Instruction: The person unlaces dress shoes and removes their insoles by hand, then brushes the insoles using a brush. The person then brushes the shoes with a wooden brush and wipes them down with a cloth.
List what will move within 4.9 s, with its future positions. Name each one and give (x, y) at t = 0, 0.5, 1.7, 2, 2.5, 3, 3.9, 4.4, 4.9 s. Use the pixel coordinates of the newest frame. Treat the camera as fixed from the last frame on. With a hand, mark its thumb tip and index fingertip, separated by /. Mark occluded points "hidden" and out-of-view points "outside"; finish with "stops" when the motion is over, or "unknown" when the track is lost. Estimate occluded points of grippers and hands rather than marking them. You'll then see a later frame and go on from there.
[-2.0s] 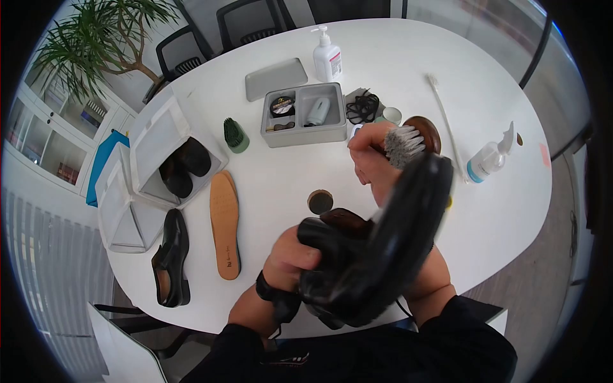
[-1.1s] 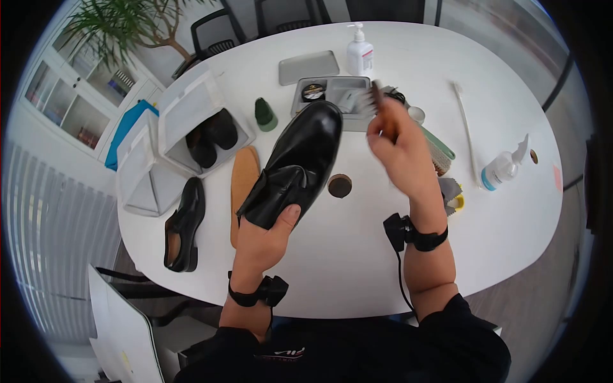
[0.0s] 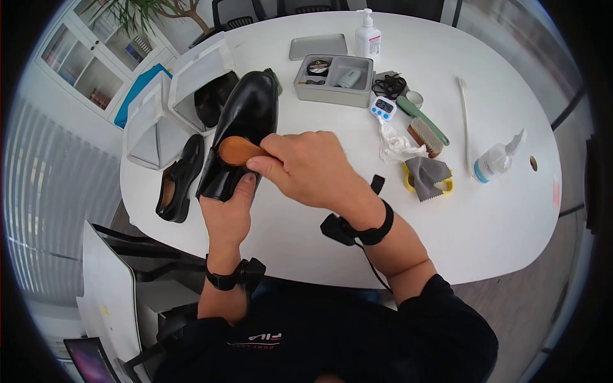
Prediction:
black leather lace-up dress shoe: (241, 132) (251, 163) (265, 190) (248, 171) (246, 183) (232, 193) (229, 207) stops
small wooden-handled shoe brush: (243, 151) (286, 103) (256, 169) (303, 102) (259, 148) (290, 117) (263, 194) (265, 223) (286, 196)
left hand: (252, 176)/(245, 154) (265, 188)/(261, 165) (309, 202)/(307, 204) (285, 191)/(285, 191) (281, 219)/(282, 212) (262, 231)/(261, 225) (243, 234)/(243, 217) (233, 238)/(231, 206) (219, 227)/(222, 202)
right hand: (257, 161)/(277, 160) (290, 117)/(312, 123) (263, 177)/(291, 173) (309, 114)/(335, 121) (265, 161)/(294, 157) (291, 139)/(318, 143) (259, 220)/(290, 220) (266, 243)/(293, 241) (281, 219)/(304, 220)

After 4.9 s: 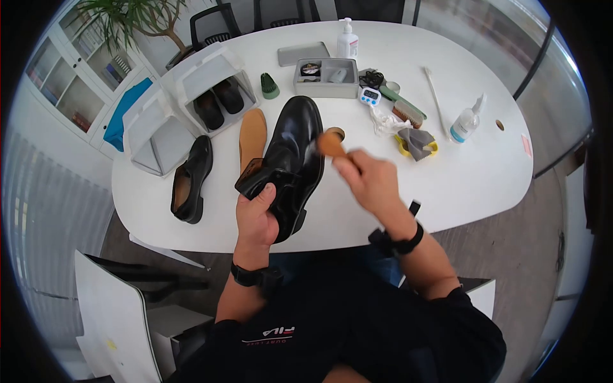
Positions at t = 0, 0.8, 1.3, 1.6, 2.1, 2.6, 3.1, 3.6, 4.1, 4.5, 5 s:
black leather lace-up dress shoe: (289, 163) (292, 158) (293, 142) (287, 135) (282, 134) stops
black leather slip-on shoe: (192, 179) (192, 179) (192, 179) (192, 179) (194, 175) (194, 172) (300, 178) (346, 176) (318, 166) (308, 172) (318, 176)
small wooden-handled shoe brush: (332, 146) (315, 173) (355, 169) (356, 173) (353, 177) (353, 179) (367, 172) (374, 155) (340, 203) (325, 214) (342, 184)
left hand: (273, 186)/(271, 166) (258, 157)/(276, 142) (287, 118)/(290, 118) (292, 108)/(292, 107) (186, 170)/(185, 186) (183, 164)/(188, 162) (268, 196)/(282, 179) (331, 194)/(341, 178) (296, 181)/(312, 172) (302, 196)/(307, 172) (286, 172)/(312, 163)
right hand: (333, 164)/(347, 166) (319, 188)/(337, 190) (358, 179)/(360, 190) (357, 187)/(360, 193) (353, 190)/(359, 193) (354, 191)/(359, 192) (366, 188)/(364, 190) (370, 171)/(382, 173) (342, 216)/(352, 212) (330, 226)/(337, 217) (344, 201)/(360, 199)

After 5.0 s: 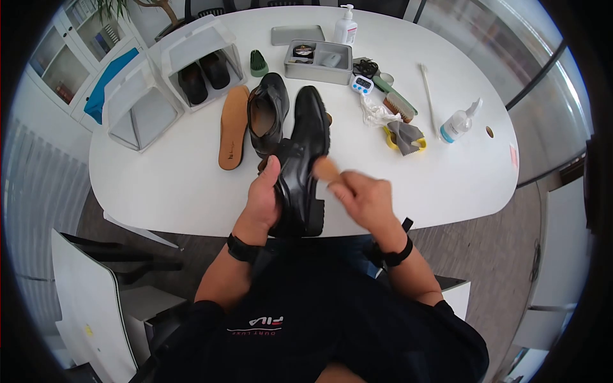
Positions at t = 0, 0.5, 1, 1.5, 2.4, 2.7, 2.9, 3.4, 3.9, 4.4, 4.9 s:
black leather slip-on shoe: (303, 161) (315, 171) (315, 159) (308, 160) (302, 180) (300, 182) (299, 181) (300, 182) (304, 182) (303, 182) (308, 168)
small wooden-handled shoe brush: (328, 171) (348, 153) (323, 187) (323, 192) (358, 166) (314, 194) (335, 157) (291, 177) (268, 203) (367, 144) (354, 139)
left hand: (270, 154)/(297, 147) (276, 158)/(309, 154) (287, 174)/(315, 167) (333, 216)/(324, 183) (336, 224)/(310, 217) (338, 216)/(322, 211) (340, 211)/(319, 208) (341, 215)/(333, 205) (340, 216)/(329, 212) (344, 207)/(328, 185) (327, 179)/(317, 178)
right hand: (328, 189)/(345, 189) (339, 178)/(355, 180) (328, 200)/(344, 197) (329, 208)/(346, 207) (362, 178)/(373, 186) (324, 201)/(339, 201) (337, 170)/(351, 174) (298, 189)/(316, 189) (279, 214)/(297, 207) (368, 153)/(378, 166) (351, 150)/(365, 161)

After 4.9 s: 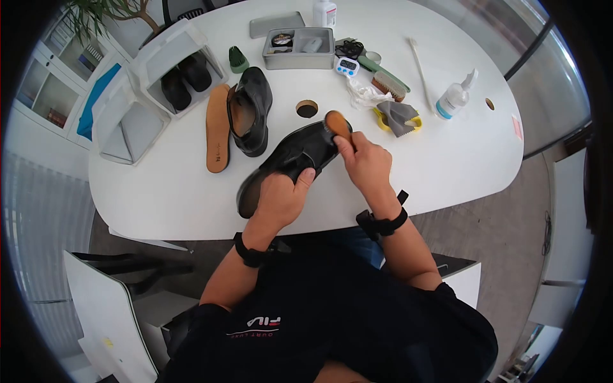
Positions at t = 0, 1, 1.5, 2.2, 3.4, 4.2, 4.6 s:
black leather slip-on shoe: (292, 163) (270, 154) (276, 157) (249, 122) (237, 117) (279, 164) (271, 153)
small wooden-handled shoe brush: (338, 126) (298, 195) (328, 135) (291, 163) (292, 138) (359, 102) (343, 117)
left hand: (312, 173)/(303, 173) (219, 151)/(249, 138) (257, 187)/(257, 157) (209, 120)/(235, 100) (181, 136)/(210, 103) (251, 196)/(256, 159) (282, 184)/(279, 173)
right hand: (335, 140)/(353, 149) (309, 201)/(326, 199) (331, 155)/(350, 156) (295, 184)/(319, 182) (309, 142)/(297, 178) (374, 118)/(380, 138) (342, 137)/(364, 148)

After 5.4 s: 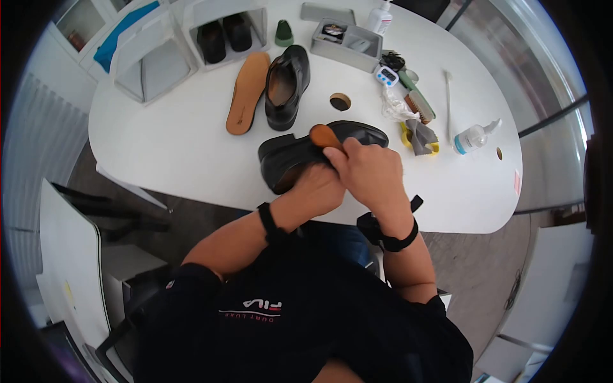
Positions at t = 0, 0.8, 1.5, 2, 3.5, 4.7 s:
black leather slip-on shoe: (308, 153) (318, 155) (318, 139) (321, 133) (201, 89) (212, 92)
small wooden-handled shoe brush: (326, 138) (332, 129) (356, 143) (340, 151) (328, 128) (375, 48)
left hand: (344, 186)/(339, 181) (357, 183)/(358, 178) (342, 170)/(335, 173) (326, 164)/(342, 149) (179, 85)/(183, 79) (220, 112)/(209, 96)
right hand: (329, 151)/(352, 160) (333, 141)/(355, 145) (360, 156)/(369, 170) (345, 163)/(361, 172) (322, 147)/(329, 150) (379, 56)/(376, 55)

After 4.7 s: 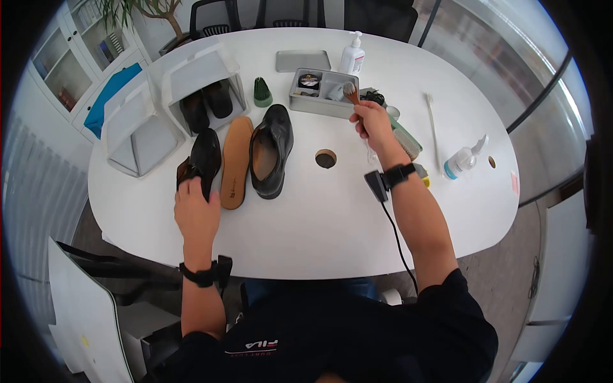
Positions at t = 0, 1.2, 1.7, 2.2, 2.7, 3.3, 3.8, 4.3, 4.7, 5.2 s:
black leather slip-on shoe: (201, 168) (198, 184) stops
small wooden-handled shoe brush: (351, 95) (339, 93) stops
left hand: (211, 193)/(199, 179) (342, 141)/(341, 138) (358, 122)/(359, 123) (358, 128)/(359, 126) (359, 128)/(360, 127) (358, 127)/(357, 122) (360, 129)/(357, 121) (355, 129)/(352, 124) (311, 166)/(315, 160) (251, 197)/(238, 186)
right hand: (356, 107)/(353, 105) (366, 125)/(380, 122) (364, 128)/(373, 111) (366, 129)/(372, 113) (370, 130)/(374, 114) (373, 128)/(377, 115) (377, 126)/(381, 113) (384, 116)/(383, 108) (372, 108)/(372, 105) (314, 207)/(311, 201)

